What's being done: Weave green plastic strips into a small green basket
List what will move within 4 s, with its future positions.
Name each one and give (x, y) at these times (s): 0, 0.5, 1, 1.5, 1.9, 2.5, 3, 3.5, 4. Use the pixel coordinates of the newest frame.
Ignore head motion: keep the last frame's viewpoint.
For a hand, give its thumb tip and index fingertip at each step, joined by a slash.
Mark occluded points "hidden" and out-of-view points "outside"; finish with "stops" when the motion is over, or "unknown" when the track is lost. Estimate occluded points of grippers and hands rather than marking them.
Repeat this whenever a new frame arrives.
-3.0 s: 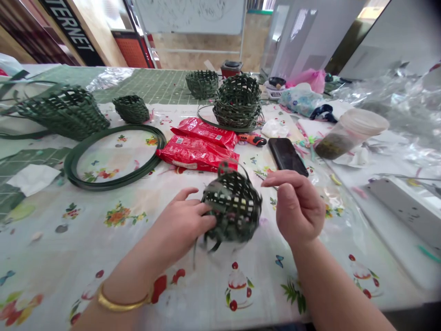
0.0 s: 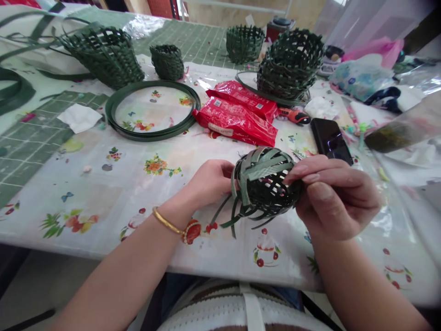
unfinished green woven basket: (265, 184) (279, 178) (290, 171) (291, 170) (282, 157) (258, 138) (247, 127) (267, 144) (278, 140)
left hand: (246, 186)/(243, 181) (255, 178)/(252, 173) (258, 189)/(249, 188) (255, 180)/(278, 171) (263, 181)/(271, 170) (263, 169)/(252, 160) (257, 164)/(250, 159) (260, 157)/(265, 158) (263, 165)/(264, 147)

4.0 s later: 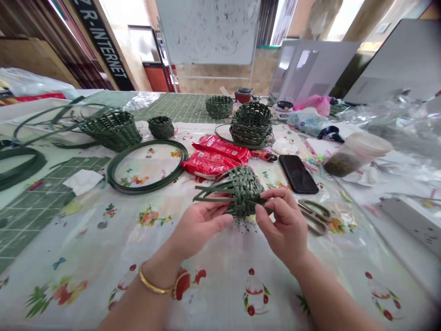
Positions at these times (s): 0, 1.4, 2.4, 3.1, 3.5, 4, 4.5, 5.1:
unfinished green woven basket: (240, 191) (238, 198) (236, 209) (232, 196) (225, 188) (231, 188) stops
left hand: (230, 214)/(232, 198) (218, 203)/(241, 215) (216, 203)/(245, 203) (243, 223)/(250, 210) (230, 215)/(230, 200) (237, 211)/(238, 197) (240, 211)/(238, 213) (224, 201)/(236, 220)
right hand: (261, 208)/(267, 217) (264, 222)/(260, 224) (262, 209)/(258, 208) (258, 219)/(262, 214) (253, 223)/(245, 214) (257, 208)/(246, 217) (254, 209)/(243, 218) (250, 214)/(247, 222)

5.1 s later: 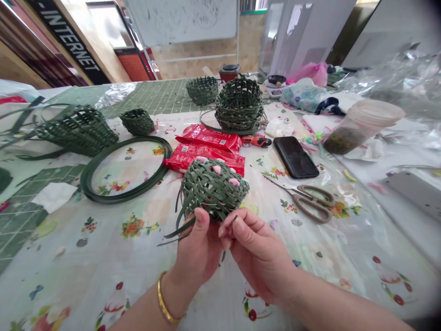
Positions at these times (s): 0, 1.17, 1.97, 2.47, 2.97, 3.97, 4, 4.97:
unfinished green woven basket: (213, 188) (214, 187) (209, 189) (213, 187) (210, 188) (212, 193) (211, 193) (223, 215)
right hand: (237, 221)/(235, 230) (237, 210)/(236, 223) (239, 210)/(238, 228) (244, 203)/(245, 221) (238, 204)/(241, 214) (236, 210)/(253, 206) (237, 211)/(252, 198) (228, 248)/(224, 213)

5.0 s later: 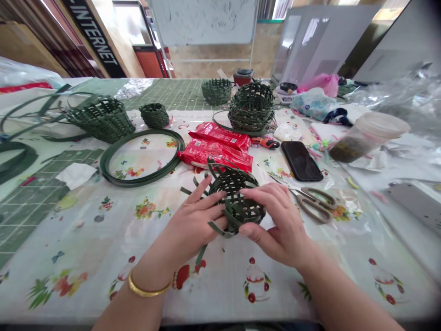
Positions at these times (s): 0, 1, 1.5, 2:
unfinished green woven basket: (236, 200) (234, 205) (227, 207) (223, 203)
right hand: (239, 229)/(237, 198) (236, 244)/(233, 244) (234, 238)/(240, 249) (233, 238)/(232, 226)

